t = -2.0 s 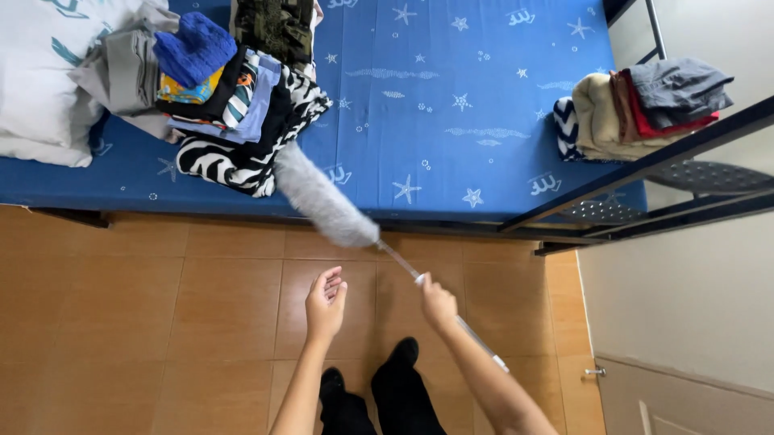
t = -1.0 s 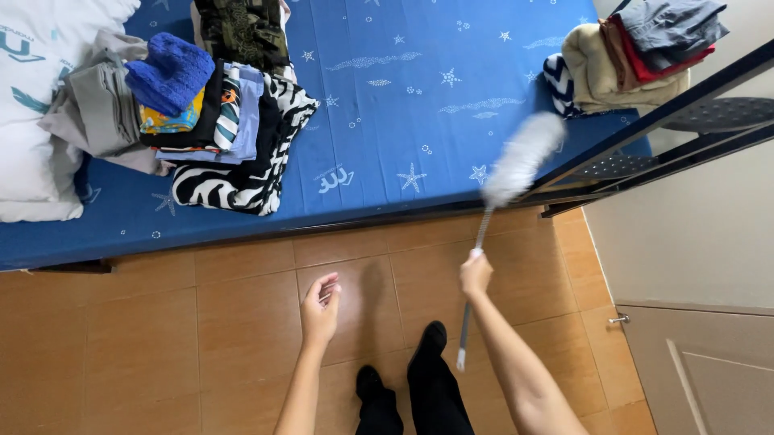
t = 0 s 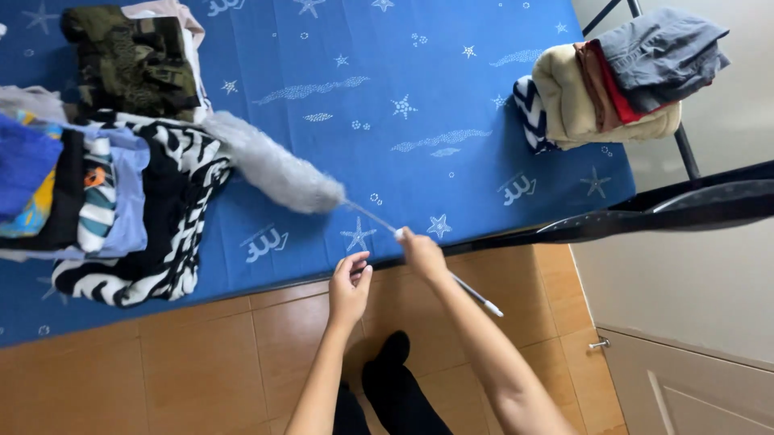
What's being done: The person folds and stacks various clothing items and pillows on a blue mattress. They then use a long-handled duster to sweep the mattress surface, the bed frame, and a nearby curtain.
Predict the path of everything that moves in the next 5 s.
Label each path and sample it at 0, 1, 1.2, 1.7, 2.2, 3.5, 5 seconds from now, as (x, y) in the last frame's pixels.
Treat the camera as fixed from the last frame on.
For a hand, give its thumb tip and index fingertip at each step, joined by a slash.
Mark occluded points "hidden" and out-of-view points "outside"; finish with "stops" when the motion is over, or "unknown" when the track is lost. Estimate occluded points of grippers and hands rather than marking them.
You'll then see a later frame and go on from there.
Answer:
gray fluffy long-handled duster: (294, 179) (378, 90) (378, 90) (378, 90) (378, 90) (378, 90) (379, 63)
stack of folded gray, red and cream clothes: (617, 82) (617, 82) (617, 82) (626, 107) (635, 90) (271, 24) outside
left hand: (369, 267)/(368, 255) (422, 146)/(426, 139) (465, 137)/(468, 131) (520, 128)/(511, 117) (545, 105)/(540, 114) (211, 108)/(221, 105) (247, 44)/(215, 14)
right hand: (400, 238)/(404, 236) (473, 173)/(472, 174) (567, 190)/(561, 191) (599, 189)/(585, 188) (597, 186)/(586, 186) (333, 70)/(330, 70) (381, 166)/(382, 173)

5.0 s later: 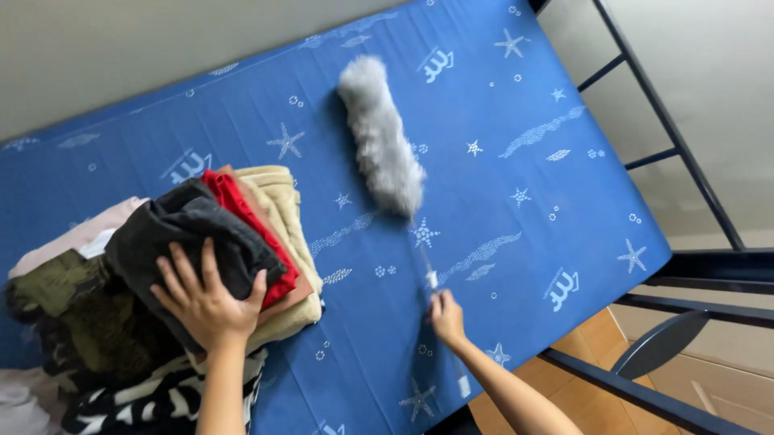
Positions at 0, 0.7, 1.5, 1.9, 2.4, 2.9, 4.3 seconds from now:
gray fluffy long-handled duster: (391, 160) (549, 102) (496, 111) (587, 196) (384, 220) (451, 245) (483, 432)
stack of folded gray, red and cream clothes: (220, 260) (216, 262) (213, 258) (209, 252) (221, 255) (267, 255) (267, 255)
left hand: (266, 270)/(211, 242) (263, 271)/(208, 243) (267, 264)/(214, 235) (269, 264)/(214, 235) (282, 288)/(227, 257) (423, 381)/(397, 356) outside
right hand: (433, 296)/(434, 301) (520, 205)/(520, 215) (514, 227)/(515, 235) (515, 274)/(502, 281) (481, 335)/(485, 341) (491, 375)/(491, 382) outside

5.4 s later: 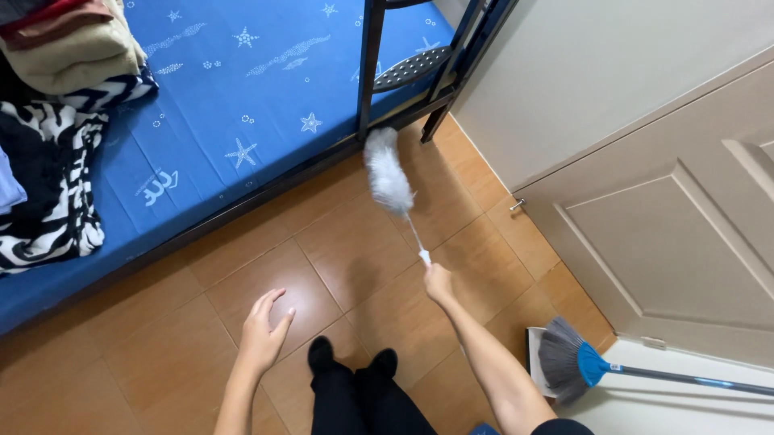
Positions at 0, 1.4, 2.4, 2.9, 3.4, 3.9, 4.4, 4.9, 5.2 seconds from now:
gray fluffy long-handled duster: (392, 184) (508, 49) (498, 70) (583, 45) outside outside outside outside (648, 31)
left hand: (292, 311)/(282, 291) (443, 236)/(430, 221) (494, 221)/(474, 200) (535, 186)/(515, 162) (555, 173)/(538, 146) (534, 180)/(520, 154) (569, 196)/(553, 171) (603, 198)/(586, 174) (625, 195)/(609, 171)
right hand: (429, 264)/(429, 270) (600, 175)/(598, 184) (545, 183)/(544, 190) (706, 158)/(701, 168) (761, 180)/(734, 181) (565, 154)/(559, 135) (612, 162)/(604, 147) (643, 169)/(631, 156) (751, 217)/(742, 192)

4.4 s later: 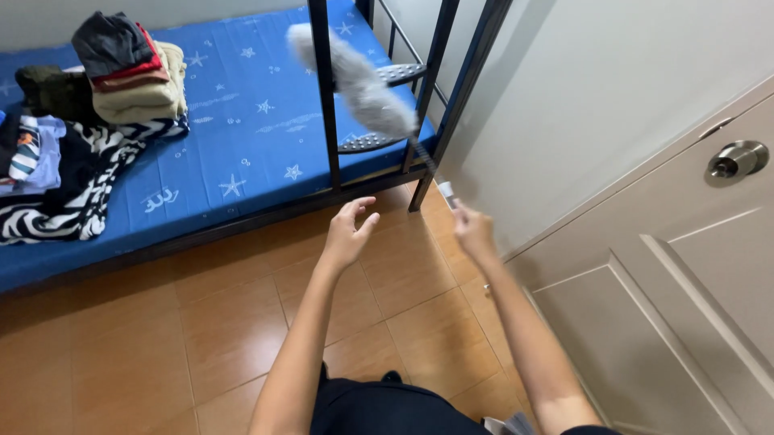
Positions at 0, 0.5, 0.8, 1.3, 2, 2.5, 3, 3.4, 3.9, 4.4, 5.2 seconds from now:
gray fluffy long-handled duster: (371, 97) (432, 98) (430, 116) (459, 12) (429, 13) (471, 19) (484, 30) outside outside outside outside
left hand: (377, 217)/(372, 200) (403, 221)/(398, 205) (422, 221)/(417, 205) (463, 212)/(461, 194) (388, 208)/(385, 187) (383, 218)/(379, 197) (412, 199)/(406, 180) (411, 209)/(404, 192) (251, 264)/(244, 246) (128, 248)/(132, 227) (234, 168)/(239, 150)
right hand: (456, 210)/(455, 201) (492, 221)/(487, 212) (550, 258)/(545, 238) (485, 165)/(485, 147) (511, 155)/(511, 145) (501, 160)/(502, 150) (528, 197)/(527, 209) (503, 107)/(492, 113) (431, 82)/(432, 92) (327, 117)/(326, 128) (321, 113)/(327, 119)

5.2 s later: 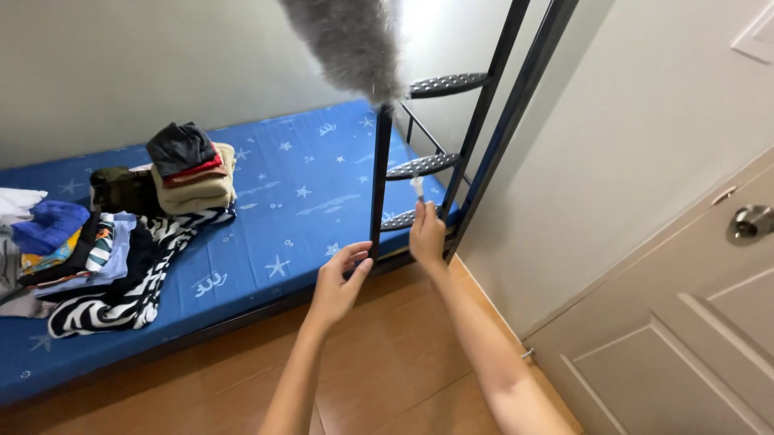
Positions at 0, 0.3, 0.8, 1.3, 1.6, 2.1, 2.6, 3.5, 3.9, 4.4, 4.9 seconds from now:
gray fluffy long-handled duster: (357, 51) (551, 18) outside (176, 28) (69, 46) (148, 18) (6, 45) outside outside outside outside
left hand: (367, 259)/(367, 243) (396, 201)/(392, 185) (332, 195)/(327, 176) (29, 272)/(24, 246) outside outside outside outside outside outside outside
right hand: (417, 206)/(418, 210) (467, 154)/(453, 166) (406, 172)/(395, 183) (234, 201)/(238, 208) (103, 244)/(115, 251) (136, 227)/(141, 235) (51, 247)/(63, 255) outside outside outside outside

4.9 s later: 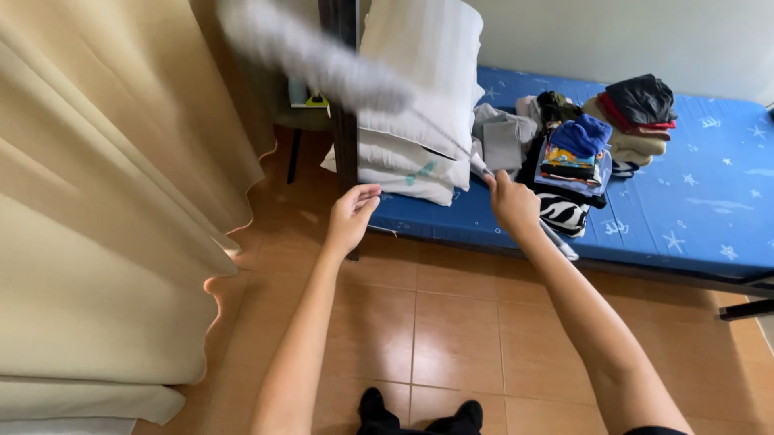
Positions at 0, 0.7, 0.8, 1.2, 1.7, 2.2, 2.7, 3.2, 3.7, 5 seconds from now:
gray fluffy long-handled duster: (345, 75) (349, 238) (303, 202) outside (178, 196) outside (219, 186) outside (204, 178) outside
left hand: (377, 199)/(378, 188) (359, 245)/(356, 233) (349, 246)/(346, 232) (159, 202)/(157, 186) (52, 229)/(62, 221) (62, 134)/(69, 124) (88, 138)/(93, 131) (40, 59)/(47, 49) (36, 141)/(41, 133) (34, 174)/(40, 163)
right hand: (487, 178)/(501, 184) (431, 255)/(446, 260) (408, 246)/(422, 252) (121, 25)/(132, 34) (194, 225)/(196, 229) outside (209, 184)/(208, 189) outside (207, 182)/(204, 182) outside/(83, 17)

